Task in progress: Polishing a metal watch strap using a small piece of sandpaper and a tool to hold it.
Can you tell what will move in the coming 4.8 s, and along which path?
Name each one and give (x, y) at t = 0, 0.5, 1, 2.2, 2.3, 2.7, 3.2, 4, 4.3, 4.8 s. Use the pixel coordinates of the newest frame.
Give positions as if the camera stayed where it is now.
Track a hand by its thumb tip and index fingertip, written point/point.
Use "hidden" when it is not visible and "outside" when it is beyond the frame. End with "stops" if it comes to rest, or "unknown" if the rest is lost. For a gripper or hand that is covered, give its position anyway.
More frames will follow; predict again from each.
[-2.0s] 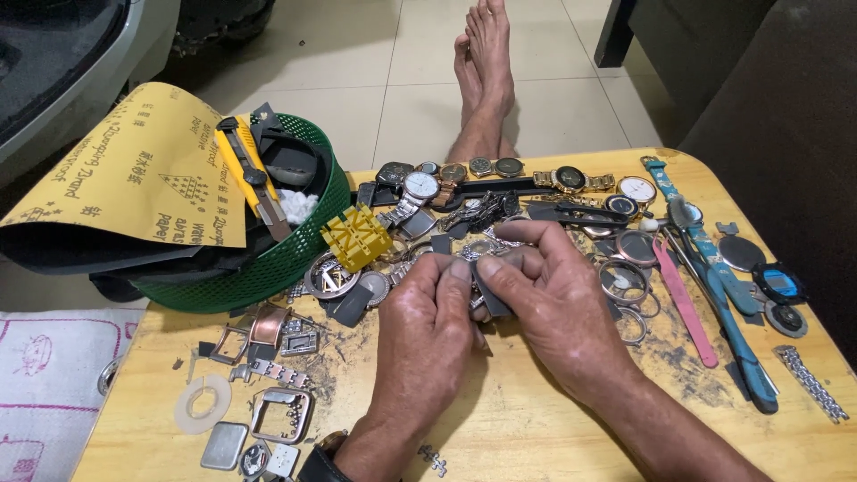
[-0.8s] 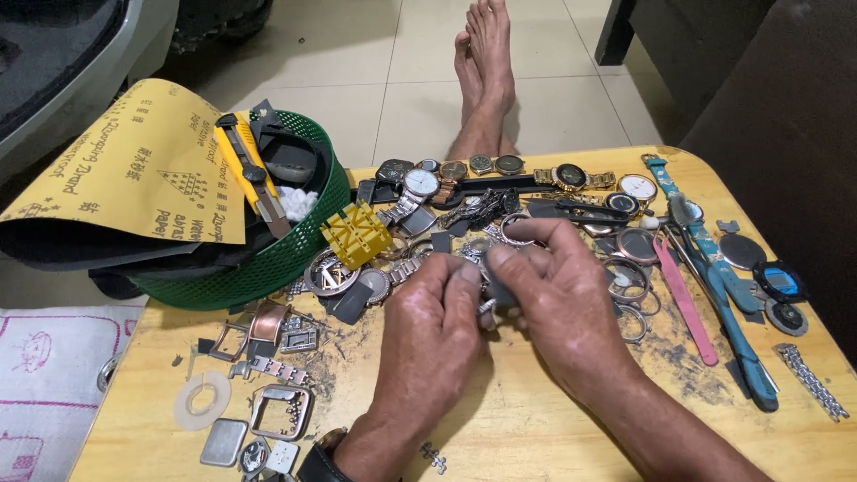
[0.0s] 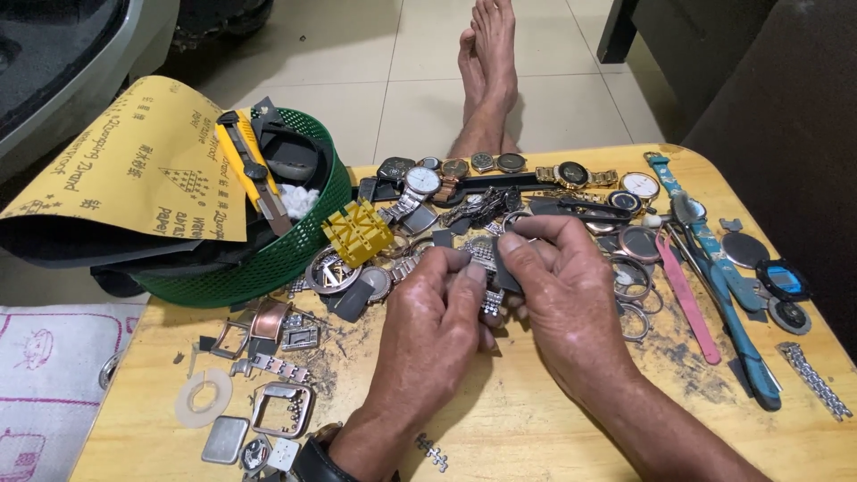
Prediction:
left hand: (479, 278)/(487, 270) (477, 276)/(486, 274) (477, 276)/(487, 276) (482, 281)/(499, 285) (482, 281)/(497, 280) (489, 285)/(500, 293) (476, 276)/(487, 282) (474, 271)/(482, 282) (482, 274)/(493, 289) (486, 281)/(505, 283)

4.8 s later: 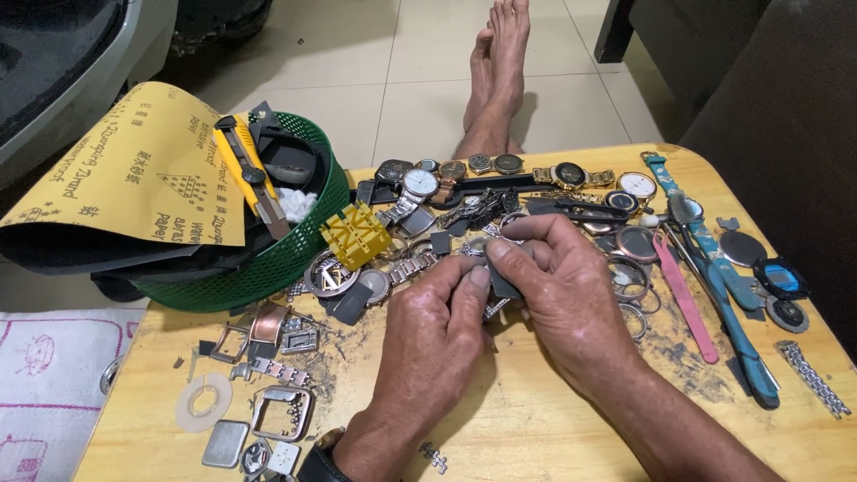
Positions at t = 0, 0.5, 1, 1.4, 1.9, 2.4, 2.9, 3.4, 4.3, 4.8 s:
silver watch case with metal link strap: (494, 295) (492, 295) (480, 293) (482, 287) (483, 285) (505, 293) (497, 288) (479, 287) (485, 286) (493, 296)
left hand: (482, 282)/(501, 284) (481, 281)/(499, 285) (474, 276)/(486, 283) (470, 275)/(483, 285) (472, 275)/(485, 283) (491, 285)/(505, 290) (485, 280)/(498, 292) (465, 273)/(476, 282) (475, 279)/(487, 286) (481, 280)/(495, 290)
right hand: (500, 254)/(501, 234) (498, 256)/(501, 234) (492, 271)/(503, 227) (495, 258)/(503, 227) (498, 261)/(507, 222) (505, 250)/(507, 229) (503, 248)/(503, 232) (493, 264)/(499, 228) (497, 260)/(500, 233) (501, 255)/(502, 228)

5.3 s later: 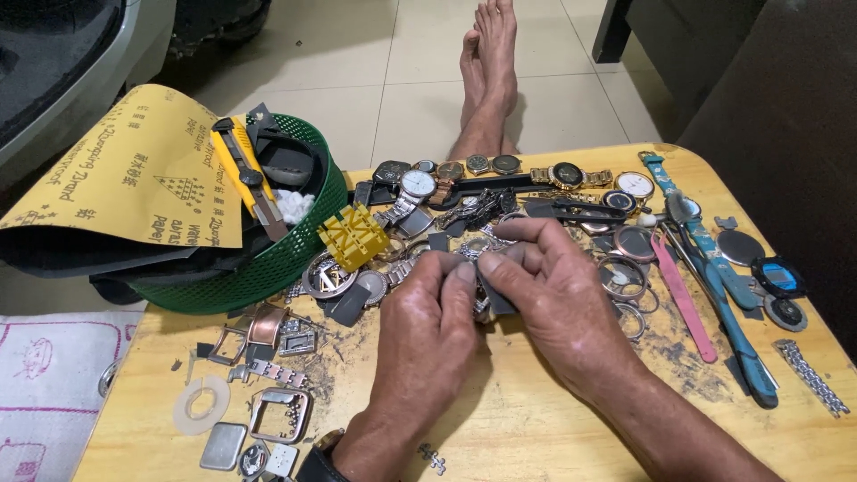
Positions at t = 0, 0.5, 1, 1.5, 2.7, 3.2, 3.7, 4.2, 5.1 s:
silver watch case with metal link strap: (481, 289) (491, 285) (480, 280) (499, 302) (440, 246) (482, 279) (483, 274) (488, 270) (452, 234)
small dark sandpaper piece: (498, 293) (507, 276) (501, 290) (507, 288) (476, 231) (475, 245) (484, 253) (482, 244) (448, 211)
left hand: (470, 276)/(483, 280) (481, 282)/(492, 285) (468, 274)/(477, 276) (490, 286)/(501, 296) (437, 252)/(446, 251) (470, 264)/(481, 274) (464, 262)/(480, 276) (468, 257)/(481, 265) (426, 219)/(444, 221)
right hand: (492, 268)/(495, 232) (503, 250)/(504, 228) (497, 264)/(506, 226) (504, 261)/(504, 229) (438, 208)/(446, 191) (478, 231)/(491, 211) (485, 232)/(493, 210) (476, 224)/(480, 209) (438, 186)/(447, 171)

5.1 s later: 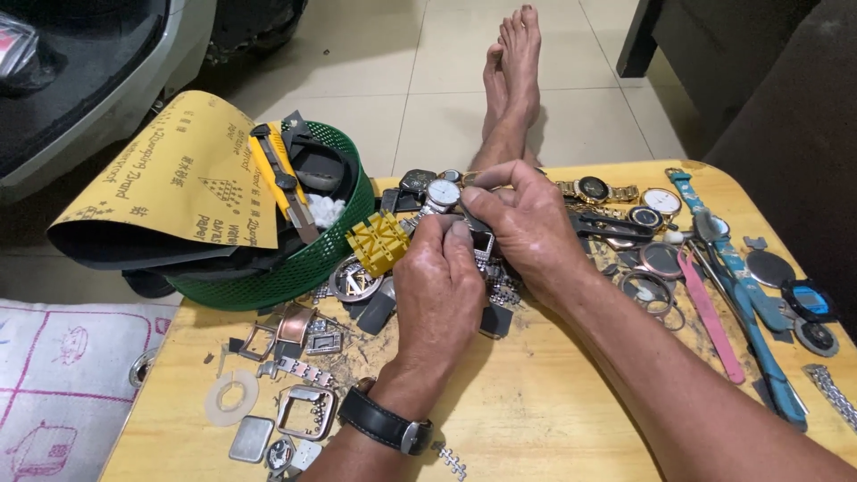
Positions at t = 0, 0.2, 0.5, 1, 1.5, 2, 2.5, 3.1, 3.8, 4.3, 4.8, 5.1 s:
silver watch case with metal link strap: (478, 242) (476, 252) (477, 255) (482, 244) (496, 261) (496, 261) (485, 254) (491, 245) (497, 266) (490, 261) (491, 263) (493, 249)
small dark sandpaper piece: (474, 220) (480, 235) (482, 237) (501, 238) (500, 235) (500, 238) (502, 252) (507, 244) (508, 249) (505, 252) (505, 250) (509, 246)
left hand: (454, 227)/(470, 230) (454, 225)/(466, 226) (454, 228)/(466, 227) (460, 228)/(477, 231) (470, 232)/(487, 236) (465, 233)/(487, 240) (459, 230)/(479, 236) (469, 232)/(488, 240) (471, 235)/(494, 244) (464, 233)/(488, 241) stops
right hand: (466, 196)/(474, 180) (460, 209)/(469, 184) (461, 210)/(470, 186) (479, 208)/(490, 190) (493, 208)/(501, 194) (495, 210)/(502, 197) (487, 220)/(493, 203) (497, 220)/(504, 205) (492, 220)/(501, 203) (492, 222)/(493, 212) (492, 225)/(498, 203) (498, 219)/(506, 202)

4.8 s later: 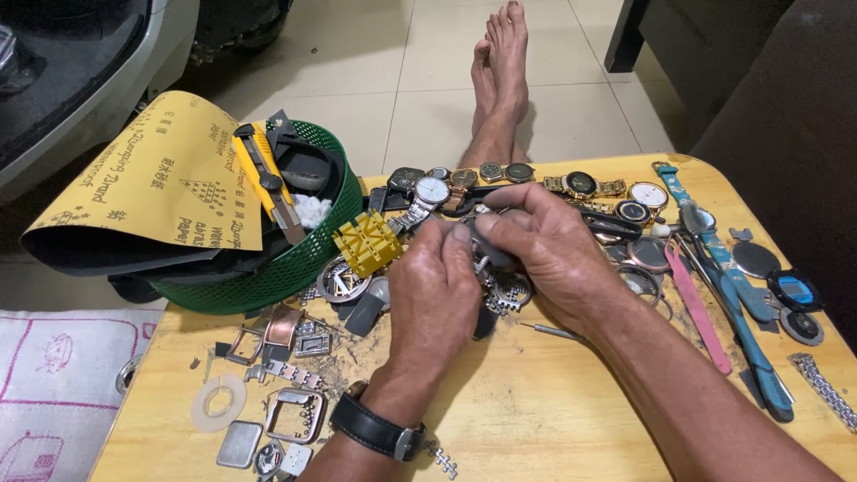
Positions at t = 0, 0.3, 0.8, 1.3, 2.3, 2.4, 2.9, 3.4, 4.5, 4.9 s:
silver watch case with metal link strap: (479, 260) (481, 246) (494, 256) (475, 249) (474, 243) (484, 259) (484, 255) (469, 241) (478, 283) (476, 269)
small dark sandpaper piece: (493, 246) (497, 242) (497, 234) (496, 253) (498, 257) (500, 245) (502, 235) (514, 220) (481, 264) (483, 251)
left hand: (452, 231)/(472, 237) (454, 231)/(475, 238) (467, 233)/(486, 244) (447, 230)/(466, 234) (448, 228)/(461, 219) (468, 229)/(475, 219) (501, 276)/(484, 193) (465, 246)/(468, 229) (452, 249)/(482, 259) (454, 243)/(485, 258)
right hand: (480, 222)/(485, 199) (485, 216)/(494, 199) (491, 208)/(500, 199) (481, 223)/(488, 198) (480, 222)/(479, 205) (489, 212)/(487, 202) (501, 203)/(499, 195) (517, 185)/(520, 181) (479, 224)/(472, 223) (493, 226)/(479, 220)

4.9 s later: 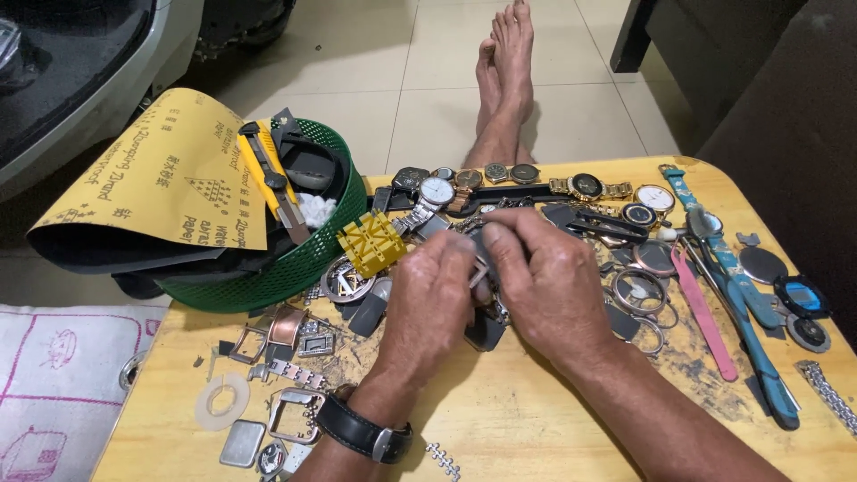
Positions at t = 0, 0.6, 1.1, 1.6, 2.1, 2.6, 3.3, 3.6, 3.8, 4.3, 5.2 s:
silver watch case with metal link strap: (479, 272) (469, 254) (486, 288) (474, 287) (472, 283) (470, 279) (478, 279) (478, 280) (479, 281) hidden hidden
small dark sandpaper piece: (486, 254) (523, 250) (495, 271) (487, 277) (492, 271) (483, 288) (489, 269) (489, 271) (489, 270) (490, 274) (483, 286)
left hand: (458, 246)/(488, 261) (458, 241)/(477, 258) (472, 252)/(485, 275) (463, 250)/(482, 274) (467, 261)/(484, 283) (460, 258)/(480, 276) (460, 259)/(479, 284) (461, 255)/(478, 282) (462, 257)/(477, 283) (467, 255)/(479, 285) (460, 246)/(472, 285)
right hand: (497, 230)/(482, 224) (536, 225)/(538, 209) (508, 251)/(505, 230) (490, 255)/(494, 242) (494, 249)/(493, 249) (487, 258)/(491, 256) (493, 247)/(497, 250) (491, 250)/(495, 250) (492, 249)/(496, 247) (492, 250)/(494, 249) (482, 255)/(487, 260)

